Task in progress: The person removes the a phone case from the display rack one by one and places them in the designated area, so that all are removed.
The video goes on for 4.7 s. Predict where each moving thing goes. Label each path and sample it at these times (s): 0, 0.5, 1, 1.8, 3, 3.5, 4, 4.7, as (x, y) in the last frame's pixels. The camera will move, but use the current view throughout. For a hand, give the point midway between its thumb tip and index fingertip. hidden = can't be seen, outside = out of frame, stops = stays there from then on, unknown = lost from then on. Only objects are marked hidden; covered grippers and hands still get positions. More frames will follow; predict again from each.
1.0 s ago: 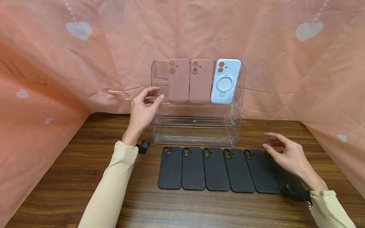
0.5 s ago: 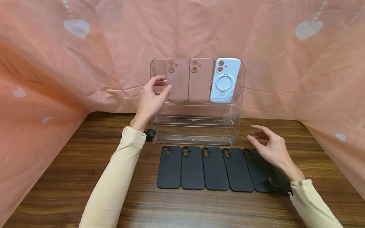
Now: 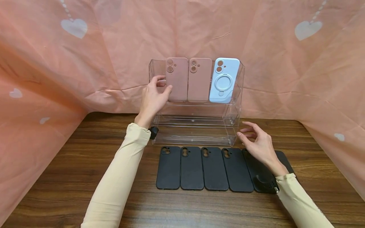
pink phone case: (177, 79) (177, 79) (177, 80) (181, 77) (184, 100) (179, 111) (173, 123) (163, 136)
left hand: (172, 81) (171, 81) (172, 81) (174, 78) (175, 98) (171, 109) (166, 120) (157, 132)

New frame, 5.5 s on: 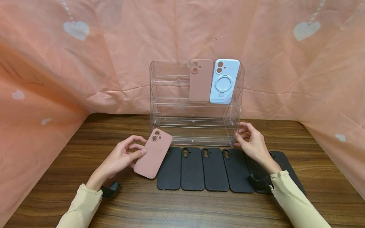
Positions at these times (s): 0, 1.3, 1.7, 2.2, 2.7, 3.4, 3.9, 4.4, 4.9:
pink phone case: (153, 154) (144, 168) (146, 165) (148, 166) stops
left hand: (149, 147) (143, 160) (145, 159) (147, 163) (147, 152) (175, 104) (187, 88) (193, 81) (195, 79)

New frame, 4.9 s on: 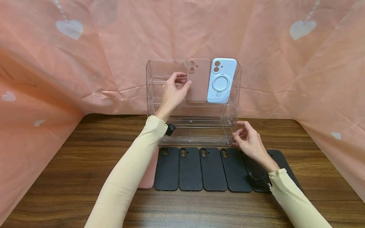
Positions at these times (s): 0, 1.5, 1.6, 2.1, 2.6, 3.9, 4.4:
pink phone case: (198, 80) (198, 74) (198, 75) (194, 85) (192, 95) (173, 119) (167, 126)
left hand: (192, 78) (190, 73) (189, 75) (186, 85) (184, 95) (166, 116) (159, 123)

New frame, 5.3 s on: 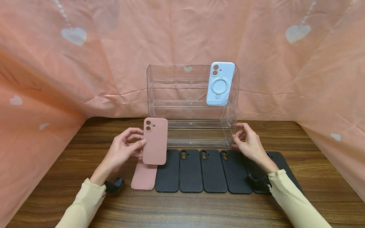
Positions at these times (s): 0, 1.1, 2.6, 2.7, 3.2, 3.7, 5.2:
pink phone case: (155, 141) (134, 150) (123, 166) stops
left hand: (148, 137) (128, 145) (121, 158) (122, 159) (125, 163) (126, 164) (137, 128)

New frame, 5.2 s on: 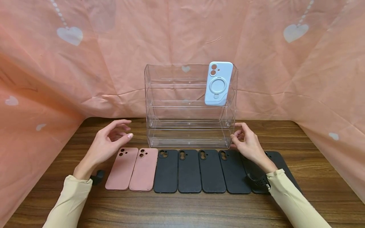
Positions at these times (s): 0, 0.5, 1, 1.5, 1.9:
left hand: (135, 129) (146, 117) (164, 106) (183, 98) (195, 90)

